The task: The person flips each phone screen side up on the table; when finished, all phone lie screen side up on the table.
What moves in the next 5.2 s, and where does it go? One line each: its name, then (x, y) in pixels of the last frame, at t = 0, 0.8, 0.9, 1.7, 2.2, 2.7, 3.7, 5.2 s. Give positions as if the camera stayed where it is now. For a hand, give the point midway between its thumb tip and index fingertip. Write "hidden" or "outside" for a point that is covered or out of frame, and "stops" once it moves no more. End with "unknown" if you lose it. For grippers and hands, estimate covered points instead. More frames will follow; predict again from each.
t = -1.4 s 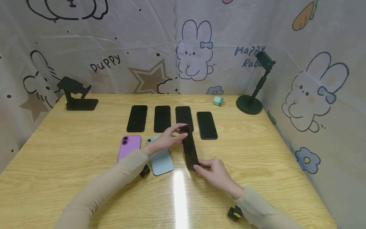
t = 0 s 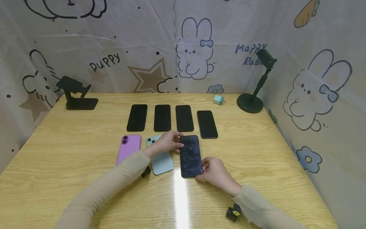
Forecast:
left hand: (183, 140) (183, 140) (183, 140) (184, 140) (184, 140) (184, 140) (165, 134) (154, 140)
right hand: (197, 171) (197, 170) (197, 170) (198, 168) (199, 168) (199, 168) (172, 165) (163, 162)

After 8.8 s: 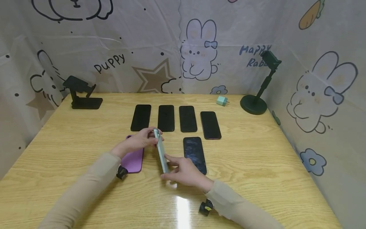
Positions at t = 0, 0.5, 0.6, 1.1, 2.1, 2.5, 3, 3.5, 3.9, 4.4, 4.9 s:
light blue smartphone: (161, 151) (161, 150) (163, 150) (161, 151) (163, 155) stops
right hand: (163, 163) (163, 163) (164, 163) (166, 167) (169, 171) (169, 173) (169, 172) (170, 170) stops

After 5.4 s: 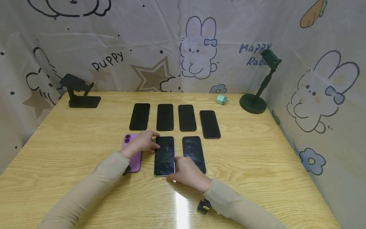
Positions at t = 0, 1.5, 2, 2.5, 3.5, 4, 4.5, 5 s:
left hand: (159, 140) (132, 136) (132, 137) (132, 138) (131, 139) (131, 139) (134, 138) (137, 135)
right hand: (169, 172) (139, 170) (138, 169) (137, 169) (137, 171) (130, 172) (128, 174) (132, 174)

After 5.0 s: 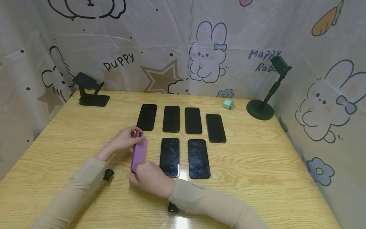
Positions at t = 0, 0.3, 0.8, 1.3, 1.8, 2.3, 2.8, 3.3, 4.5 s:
left hand: (144, 135) (143, 132) (143, 133) (140, 133) (137, 135) (134, 134) (135, 136) stops
right hand: (139, 173) (141, 171) (141, 170) (141, 163) (143, 169) (142, 171) (142, 173) (142, 173) (142, 170)

